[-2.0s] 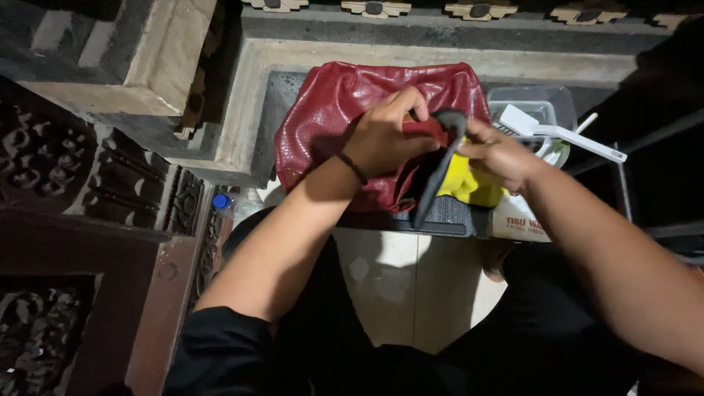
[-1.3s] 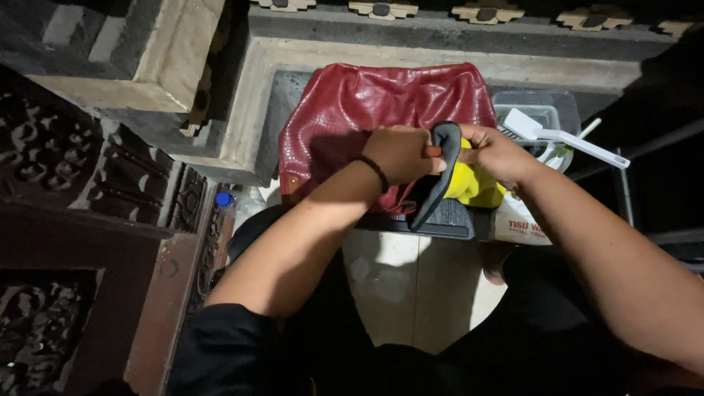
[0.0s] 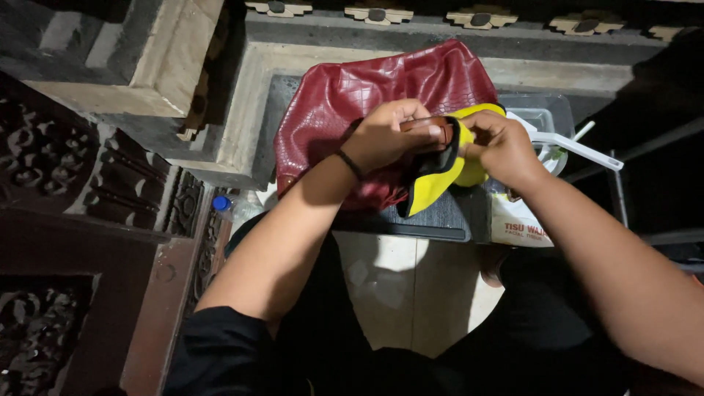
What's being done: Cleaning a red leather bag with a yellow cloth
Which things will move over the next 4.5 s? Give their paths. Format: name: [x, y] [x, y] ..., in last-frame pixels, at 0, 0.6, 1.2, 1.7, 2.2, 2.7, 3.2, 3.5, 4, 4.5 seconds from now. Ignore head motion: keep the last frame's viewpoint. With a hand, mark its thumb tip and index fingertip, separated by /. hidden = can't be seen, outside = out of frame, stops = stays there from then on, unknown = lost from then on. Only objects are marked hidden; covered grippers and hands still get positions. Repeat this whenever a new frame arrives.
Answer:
red leather bag: [374, 108] [370, 110] [362, 121] [365, 121] [365, 121] [364, 124] [363, 125] [364, 125] [369, 128] [372, 125]
yellow and grey cloth: [453, 160] [452, 161] [442, 185] [448, 190] [450, 191] [450, 189] [466, 173] [466, 182] [450, 177] [453, 175]
left hand: [444, 136]/[435, 134] [441, 146]/[434, 141] [442, 172]/[438, 133] [439, 164]/[434, 134] [432, 168]/[436, 137] [430, 168]/[431, 147] [435, 160]/[418, 159] [434, 149]/[418, 152] [433, 150]/[418, 146] [447, 148]/[433, 142]
right hand: [452, 152]/[451, 130] [451, 169]/[458, 148] [451, 179]/[450, 161] [464, 164]/[449, 149] [442, 183]/[444, 169] [450, 162]/[445, 146] [474, 135]/[491, 131] [467, 149]/[471, 147] [429, 184]/[426, 168] [436, 187]/[427, 172]

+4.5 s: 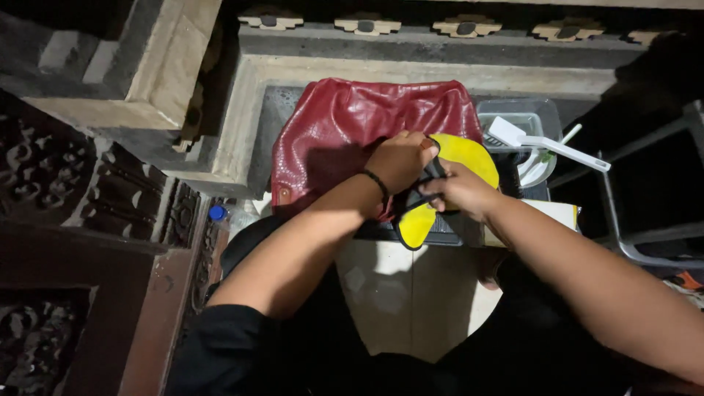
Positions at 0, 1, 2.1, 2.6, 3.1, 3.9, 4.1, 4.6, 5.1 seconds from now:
yellow and grey cloth: [445, 178] [448, 181] [439, 183] [436, 186] [480, 167] [455, 173] [467, 168] [451, 178] [477, 177]
left hand: [438, 152]/[425, 147] [440, 159]/[441, 153] [432, 144]/[435, 135] [424, 137]/[430, 132] [424, 144]/[418, 134] [419, 143]/[413, 126] [407, 141]/[405, 125] [414, 133]/[406, 122] [404, 132]/[396, 117]
right hand: [428, 190]/[419, 176] [428, 196]/[418, 180] [425, 189]/[418, 178] [452, 187]/[435, 176] [513, 124]/[513, 122] [448, 162]/[453, 149] [483, 143]/[489, 136] [437, 173]/[445, 164] [505, 149]/[506, 141]

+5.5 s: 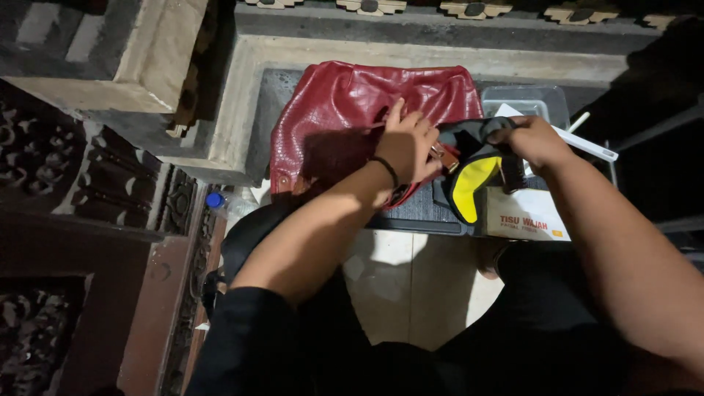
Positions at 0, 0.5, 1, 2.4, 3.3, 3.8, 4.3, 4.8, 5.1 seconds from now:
red leather bag: [365, 119] [370, 97] [396, 61] [393, 67] [396, 55] [392, 57] [395, 56] [399, 53] [402, 51]
yellow and grey cloth: [475, 167] [489, 136] [486, 119] [482, 131] [482, 108] [477, 113] [477, 118] [519, 98] [501, 100]
left hand: [440, 162]/[434, 135] [433, 129]/[431, 123] [434, 101]/[434, 86] [450, 114]/[441, 90] [454, 103]/[439, 84] [448, 101]/[433, 84] [444, 110]/[434, 86] [441, 111]/[422, 87] [437, 102]/[421, 84]
right hand: [492, 141]/[499, 134] [527, 109]/[532, 104] [506, 113]/[511, 82] [502, 109]/[515, 96] [463, 128]/[477, 98] [469, 120]/[472, 103] [488, 108]/[474, 107] [603, 62]/[593, 57] [546, 80]/[541, 106]

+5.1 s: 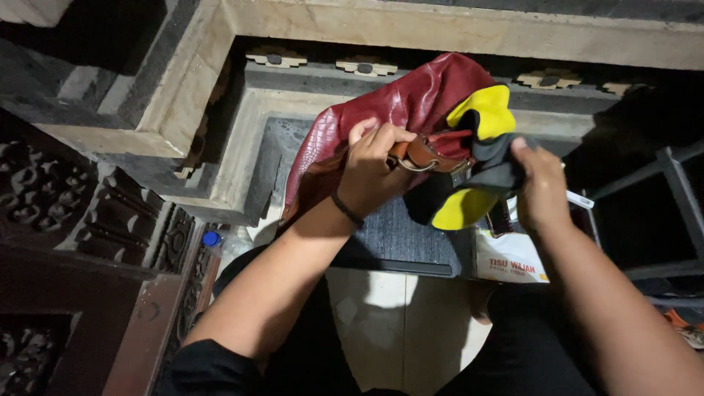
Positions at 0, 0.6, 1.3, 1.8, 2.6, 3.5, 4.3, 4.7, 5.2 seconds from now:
yellow and grey cloth: [482, 156] [480, 161] [453, 157] [455, 156] [463, 157] [467, 153] [464, 163] [464, 164] [476, 157]
left hand: [425, 159]/[410, 142] [427, 158]/[412, 137] [433, 157]/[409, 133] [435, 157]/[411, 134] [449, 169]/[422, 137] [432, 148]/[408, 131] [437, 152]/[412, 135] [440, 154]/[415, 135] [423, 146]/[405, 133]
right hand: [520, 142]/[517, 163] [533, 136]/[525, 143] [450, 159]/[465, 143] [459, 158]/[479, 140] [477, 148]/[477, 145] [461, 160]/[474, 136] [468, 157]/[471, 140] [465, 155]/[472, 141] [501, 150]/[510, 132]

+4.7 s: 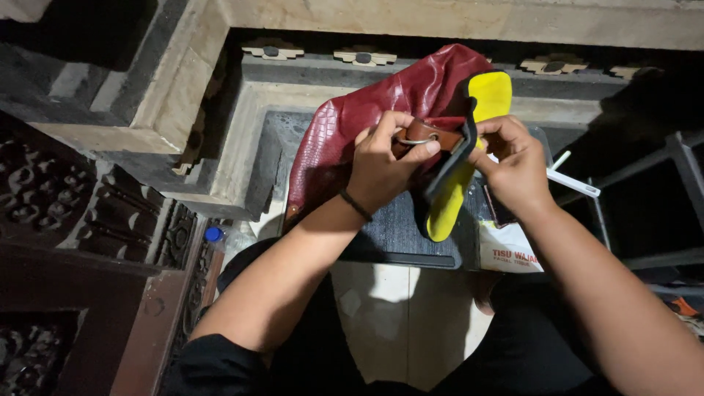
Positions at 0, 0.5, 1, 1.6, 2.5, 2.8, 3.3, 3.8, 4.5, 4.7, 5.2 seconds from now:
yellow and grey cloth: [464, 154] [477, 146] [468, 148] [461, 149] [447, 185] [459, 195] [455, 194] [460, 197] [453, 198] stops
left hand: [439, 144]/[414, 125] [422, 136]/[403, 124] [420, 127]/[400, 115] [423, 128]/[402, 116] [432, 138]/[406, 119] [436, 145]/[408, 124] [431, 142]/[404, 122] [438, 154]/[411, 132] [441, 154]/[407, 133] [435, 145]/[404, 127] [431, 143]/[399, 124]
right hand: [465, 144]/[473, 130] [502, 138]/[512, 120] [489, 137]/[498, 124] [456, 144]/[481, 132] [461, 137]/[461, 149] [470, 139]/[476, 150] [460, 142]/[462, 141] [465, 147]/[467, 153] [459, 148]/[462, 158] [462, 146]/[467, 154] [459, 152]/[471, 153]

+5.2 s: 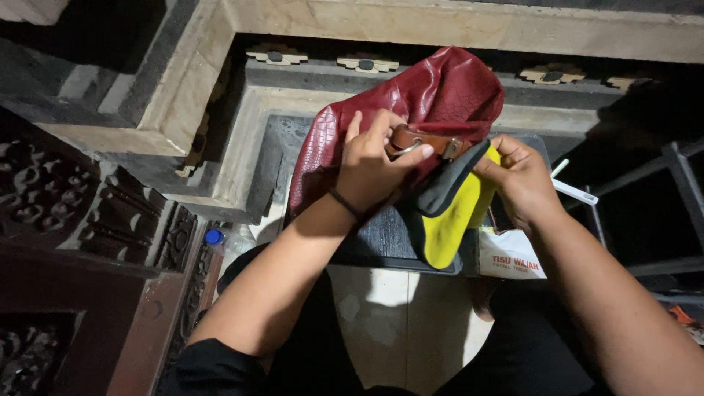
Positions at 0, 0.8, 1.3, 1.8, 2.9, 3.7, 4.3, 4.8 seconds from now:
red leather bag: [401, 112] [400, 116] [398, 120] [398, 128] [399, 128] [402, 129] [402, 125] [395, 115]
yellow and grey cloth: [455, 200] [460, 193] [484, 168] [461, 176] [437, 186] [443, 187] [537, 144] [483, 168]
left hand: [433, 150]/[402, 131] [424, 142]/[396, 126] [397, 123]/[381, 117] [393, 115]/[382, 117] [398, 116]/[385, 117] [402, 118]/[388, 121] [408, 129]/[392, 117] [439, 169]/[444, 158]
right hand: [460, 159]/[472, 160] [474, 154]/[479, 150] [532, 140]/[530, 128] [493, 142]/[483, 143] [451, 159]/[446, 148] [468, 158]/[459, 159] [590, 127]/[587, 110] [508, 158]/[503, 138]

